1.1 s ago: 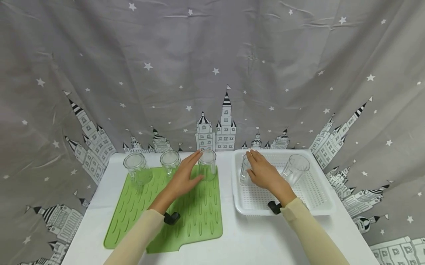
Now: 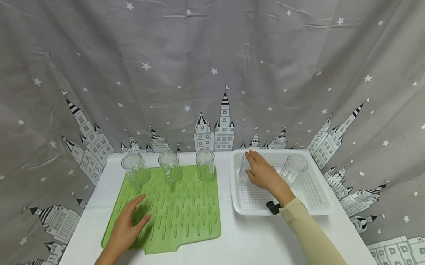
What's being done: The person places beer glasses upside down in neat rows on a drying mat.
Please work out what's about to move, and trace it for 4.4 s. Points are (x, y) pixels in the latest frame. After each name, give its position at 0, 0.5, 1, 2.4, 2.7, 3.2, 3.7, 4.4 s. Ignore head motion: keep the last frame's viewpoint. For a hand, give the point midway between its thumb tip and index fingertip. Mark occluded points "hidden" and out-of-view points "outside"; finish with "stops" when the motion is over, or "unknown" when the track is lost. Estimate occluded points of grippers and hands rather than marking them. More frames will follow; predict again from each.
clear glass beer mug: (245, 169) (245, 169) (246, 168) (252, 164) (253, 163) (255, 159) (248, 162) (221, 174)
left hand: (142, 203) (124, 225) (125, 229) stops
right hand: (238, 160) (239, 161) (238, 161) (242, 156) (243, 155) (245, 152) (237, 154) (208, 165)

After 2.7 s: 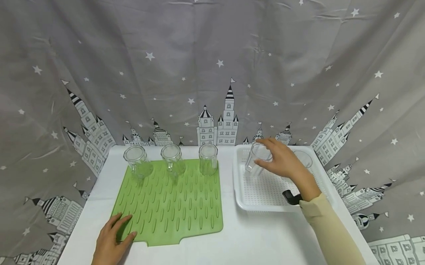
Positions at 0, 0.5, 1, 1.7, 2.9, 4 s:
clear glass beer mug: (257, 159) (259, 155) (253, 158) (226, 170) (179, 194) (178, 198)
left hand: (127, 223) (127, 223) (128, 223) (127, 223) (127, 223) (175, 202)
right hand: (248, 150) (249, 148) (242, 150) (212, 161) (165, 186) (165, 192)

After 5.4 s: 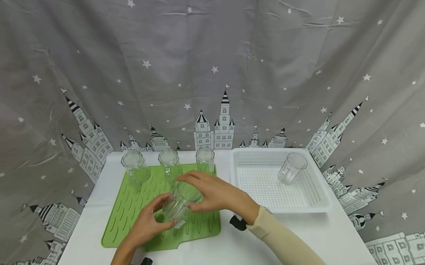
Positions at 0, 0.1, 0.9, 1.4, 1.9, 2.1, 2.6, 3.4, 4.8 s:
clear glass beer mug: (181, 203) (182, 202) (184, 203) (184, 203) (162, 211) (162, 212) (162, 213) (159, 213) (152, 199)
left hand: (168, 206) (167, 206) (163, 206) (163, 204) (158, 200) (156, 200) (156, 200) (154, 201) (144, 189)
right hand: (175, 192) (177, 191) (190, 197) (191, 199) (192, 200) (191, 199) (198, 193) (259, 165) (280, 159)

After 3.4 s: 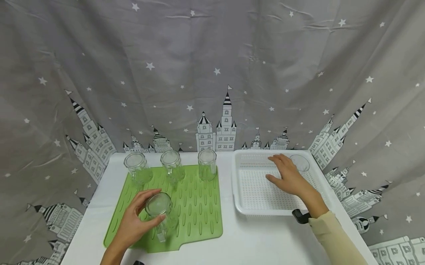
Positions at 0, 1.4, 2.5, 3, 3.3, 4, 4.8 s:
clear glass beer mug: (161, 213) (154, 200) (149, 194) stops
left hand: (156, 202) (146, 190) (137, 185) (122, 201) (119, 213) (127, 222) (127, 223)
right hand: (261, 166) (282, 161) stops

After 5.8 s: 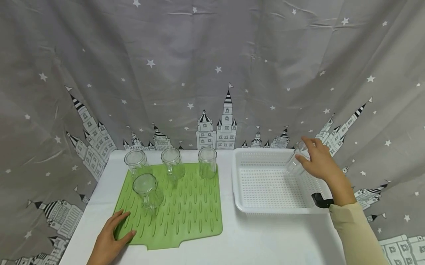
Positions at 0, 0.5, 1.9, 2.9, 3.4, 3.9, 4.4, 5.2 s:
clear glass beer mug: (300, 159) (299, 160) (252, 158) (202, 177) (198, 179) (199, 179) (199, 181) (195, 186)
left hand: (127, 220) (127, 220) (127, 220) (127, 220) (127, 220) (135, 223) (157, 213) (183, 193)
right hand: (290, 146) (289, 148) (240, 148) (187, 165) (183, 168) (184, 169) (184, 171) (180, 175)

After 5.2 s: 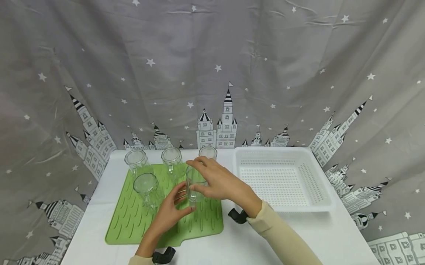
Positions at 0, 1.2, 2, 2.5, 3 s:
clear glass beer mug: (196, 185) (194, 188) (196, 192) (188, 196) (189, 186)
left hand: (184, 192) (183, 193) (178, 187) (179, 186) (181, 179)
right hand: (181, 174) (183, 176) (213, 179) (215, 178) (219, 179)

